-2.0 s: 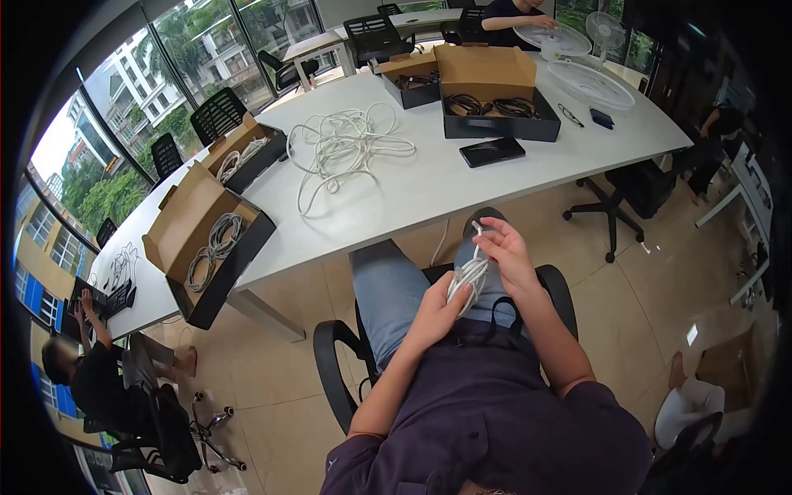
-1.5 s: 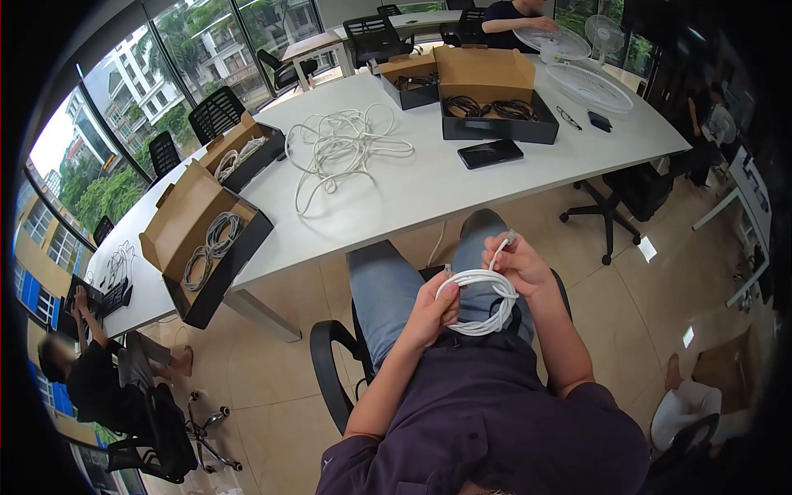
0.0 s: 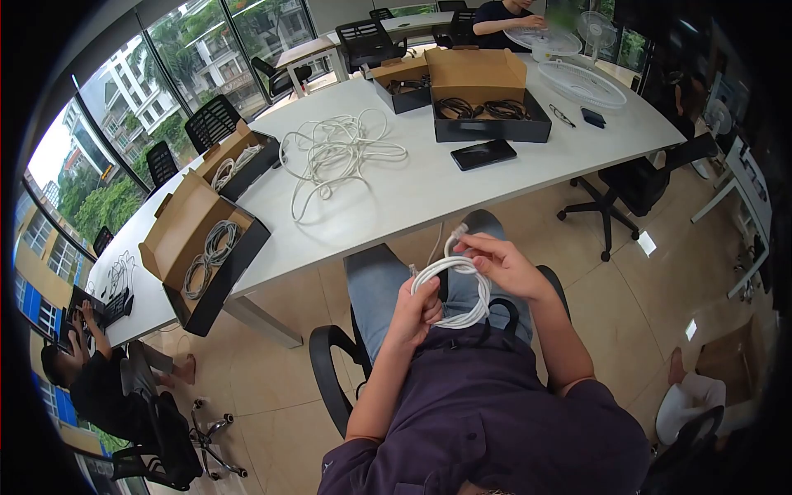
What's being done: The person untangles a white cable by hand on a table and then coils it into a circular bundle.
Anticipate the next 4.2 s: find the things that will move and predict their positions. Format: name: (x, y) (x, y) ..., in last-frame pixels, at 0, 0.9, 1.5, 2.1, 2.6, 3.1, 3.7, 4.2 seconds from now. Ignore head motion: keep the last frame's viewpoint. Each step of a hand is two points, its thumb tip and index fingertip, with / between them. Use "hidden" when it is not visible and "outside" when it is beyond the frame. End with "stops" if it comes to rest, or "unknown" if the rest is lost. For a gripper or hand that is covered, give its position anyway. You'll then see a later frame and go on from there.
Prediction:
coiled white network cable: (452, 293) (440, 256) (394, 237) (232, 169) (222, 173) stops
long white network cable: (339, 153) (339, 153) (339, 153) (339, 153) (339, 153) (339, 153) (338, 160) (349, 167)
left hand: (434, 279)/(435, 283) (437, 310)/(436, 291) (380, 252)/(388, 252) (229, 176)/(239, 173) (230, 144)/(238, 153) (286, 143)/(284, 139) (376, 193)/(370, 197) (384, 231)/(383, 229)
right hand: (472, 261)/(455, 236) (476, 263)/(473, 244) (432, 239)/(428, 220) (410, 192)/(409, 189) (414, 198)/(412, 192) (414, 196)/(411, 190) (412, 200)/(410, 196) (475, 181)/(462, 198)

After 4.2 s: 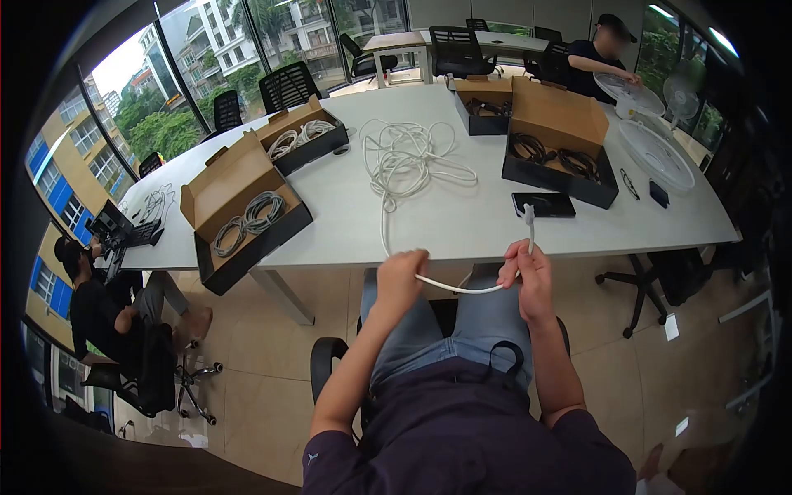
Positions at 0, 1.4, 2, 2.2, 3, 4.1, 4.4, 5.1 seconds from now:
long white network cable: (408, 179) (401, 195) (402, 184) (401, 174) (416, 157) (424, 169) (429, 166) (400, 185)
short looped white cable: hidden hidden hidden hidden (347, 211) (338, 209) (331, 212) (329, 212)
left hand: (423, 260)/(423, 258) (344, 218)/(339, 188) (402, 228)/(408, 204) (407, 201)/(407, 177) (395, 188)/(395, 159) (409, 189)/(400, 159) (395, 191)/(384, 157) (389, 194)/(378, 160)
right hand: (526, 245)/(508, 257) (483, 223)/(480, 219) (447, 171)/(450, 172) (439, 150)/(439, 152) (467, 69)/(467, 71) (431, 126)/(429, 128) (518, 70)/(508, 72) (538, 166)/(482, 138)

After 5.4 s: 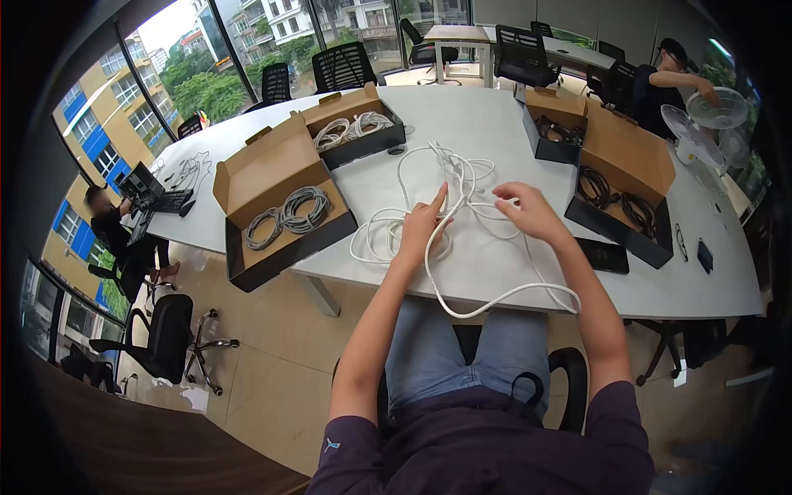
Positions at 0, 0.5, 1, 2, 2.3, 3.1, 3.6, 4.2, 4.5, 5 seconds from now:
long white network cable: (465, 198) (472, 197) (465, 198) (460, 205) (459, 221) (496, 225) (500, 231) (497, 233) (478, 231) (468, 224)
short looped white cable: (387, 238) (392, 235) (362, 242) (424, 238) (424, 238) (424, 238) (424, 238) (424, 238) (421, 249) (410, 230)
left hand: (450, 222)/(445, 184) (447, 223)/(443, 207) (421, 214)/(410, 212) (425, 204)/(420, 188) (412, 181)/(422, 183) (492, 241)/(489, 229) (457, 245)/(440, 227) (487, 263)/(480, 259) (459, 254)/(460, 259) (421, 233)/(428, 238)
right hand: (499, 203)/(497, 194) (510, 184)/(511, 194) (577, 175)/(571, 190) (614, 215)/(606, 216) (555, 288)/(550, 285) (487, 270)/(498, 222) (537, 230)/(547, 210) (547, 238)/(557, 216) (533, 240)/(540, 228) (534, 233)/(542, 226)

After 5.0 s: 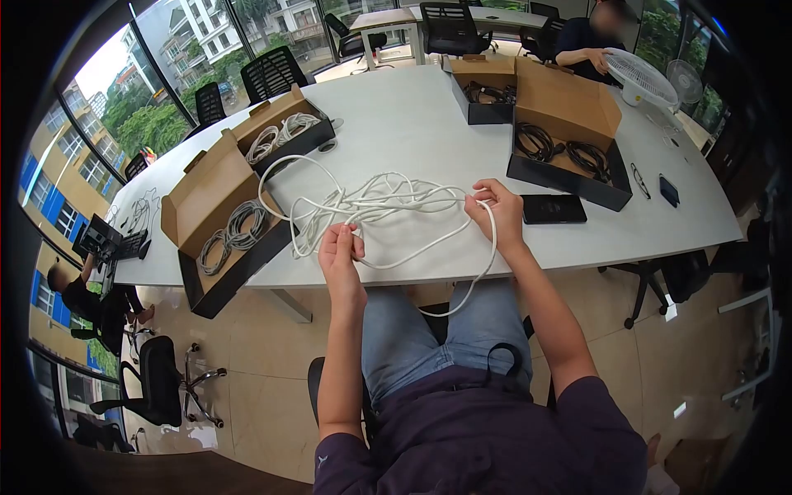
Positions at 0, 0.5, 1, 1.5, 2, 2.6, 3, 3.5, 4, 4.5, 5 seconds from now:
long white network cable: (394, 204) (390, 204) (395, 194) (403, 206) (412, 206) (408, 197) (406, 199) (408, 197) (406, 205) (408, 213) (410, 213)
short looped white cable: (316, 225) (311, 221) (331, 237) stops
left hand: (344, 224)/(354, 228) (341, 203)/(352, 202) (349, 204)/(362, 206) (318, 242)/(317, 218) (412, 237)/(401, 222) (389, 226)/(390, 232) (309, 237)/(324, 243) (384, 257)/(377, 231) (386, 230)/(390, 237) (260, 233)/(270, 231) (262, 256)/(264, 253)
right hand: (469, 199)/(477, 190) (477, 219)/(466, 204) (419, 209)/(422, 200) (432, 220)/(441, 223) (424, 234)/(436, 230) (430, 218)/(430, 207) (459, 210)/(454, 189) (447, 218)/(444, 194) (448, 232)/(436, 195) (454, 226)/(450, 203) (478, 223)/(480, 214)

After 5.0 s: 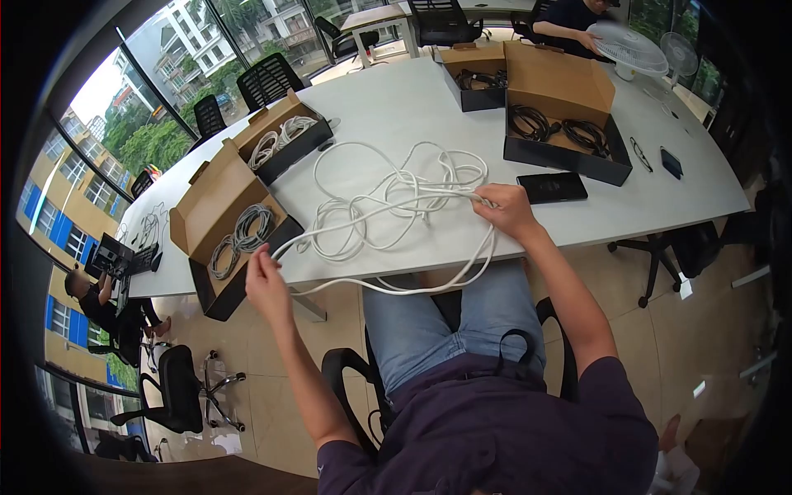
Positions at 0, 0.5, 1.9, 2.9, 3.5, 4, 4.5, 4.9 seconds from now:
long white network cable: (406, 200) (404, 194) (419, 212) (427, 199) (429, 198) (429, 196) (423, 192) (421, 191)
left hand: (267, 254)/(269, 251) (433, 223)/(422, 214) (322, 304)/(321, 308) (447, 234)/(447, 221) (445, 219)/(454, 211) (457, 223)/(460, 212) (439, 225)/(439, 216) (429, 222)/(433, 216)
right hand: (475, 206)/(477, 196) (456, 210)/(450, 185) (485, 201)/(484, 179) (478, 220)/(472, 203) (484, 210)/(496, 190) (484, 207)/(498, 209) (471, 224)/(493, 225) (482, 211)/(484, 203)

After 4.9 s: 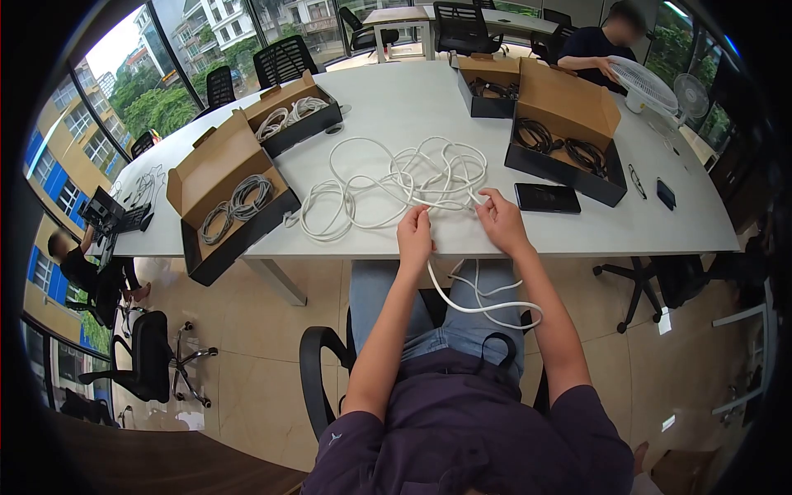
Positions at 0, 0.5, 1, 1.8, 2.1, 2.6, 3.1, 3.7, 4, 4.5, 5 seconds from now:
long white network cable: (423, 181) (424, 186) (423, 184) (425, 197) (424, 189) (433, 184) (434, 195) (432, 195) (436, 198) (436, 205) (435, 213)
left hand: (426, 212)/(431, 207) (438, 232)/(437, 220) (431, 237)/(435, 217) (447, 232)/(447, 247) (424, 220)/(432, 235) (352, 209)/(372, 211) (250, 251)/(256, 248) (371, 239)/(379, 220) (417, 256)/(427, 236) (426, 259)/(410, 273) (327, 238)/(360, 228)
right hand: (479, 208)/(481, 200) (473, 212)/(480, 196) (473, 218)/(472, 203) (473, 224)/(474, 222) (467, 233)/(474, 223) (489, 208)/(485, 195) (507, 198)/(506, 189) (482, 228)/(475, 218) (471, 232)/(466, 232) (459, 245)/(450, 243) (455, 263)/(442, 262)

